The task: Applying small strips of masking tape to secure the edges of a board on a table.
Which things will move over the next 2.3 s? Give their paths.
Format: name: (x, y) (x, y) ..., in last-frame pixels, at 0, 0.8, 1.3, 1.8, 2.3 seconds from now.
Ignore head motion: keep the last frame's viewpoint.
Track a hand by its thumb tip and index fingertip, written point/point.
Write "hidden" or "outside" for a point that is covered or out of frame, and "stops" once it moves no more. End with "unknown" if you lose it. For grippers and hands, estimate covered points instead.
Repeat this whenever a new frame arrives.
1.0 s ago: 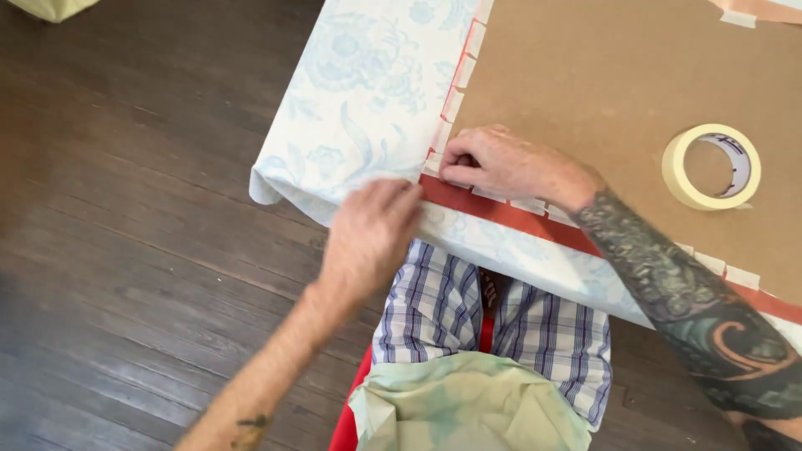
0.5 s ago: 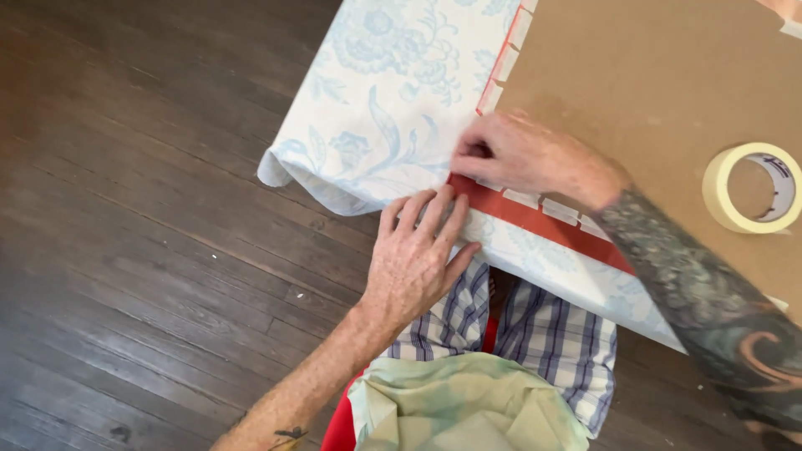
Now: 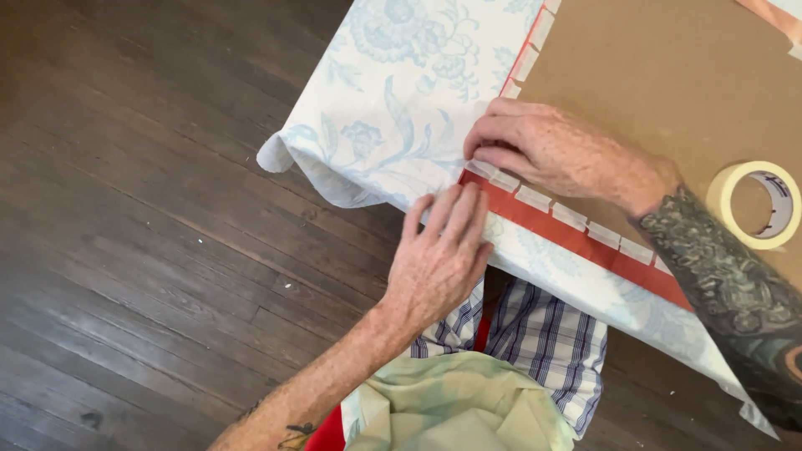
left hand: (491, 243)/(488, 196) (487, 247)/(491, 200) (511, 255)/(500, 190) (519, 277)/(522, 193) (514, 275)/(507, 195)
right hand: (468, 157)/(474, 156) (477, 155)/(473, 151) (731, 295)/(720, 274) unknown

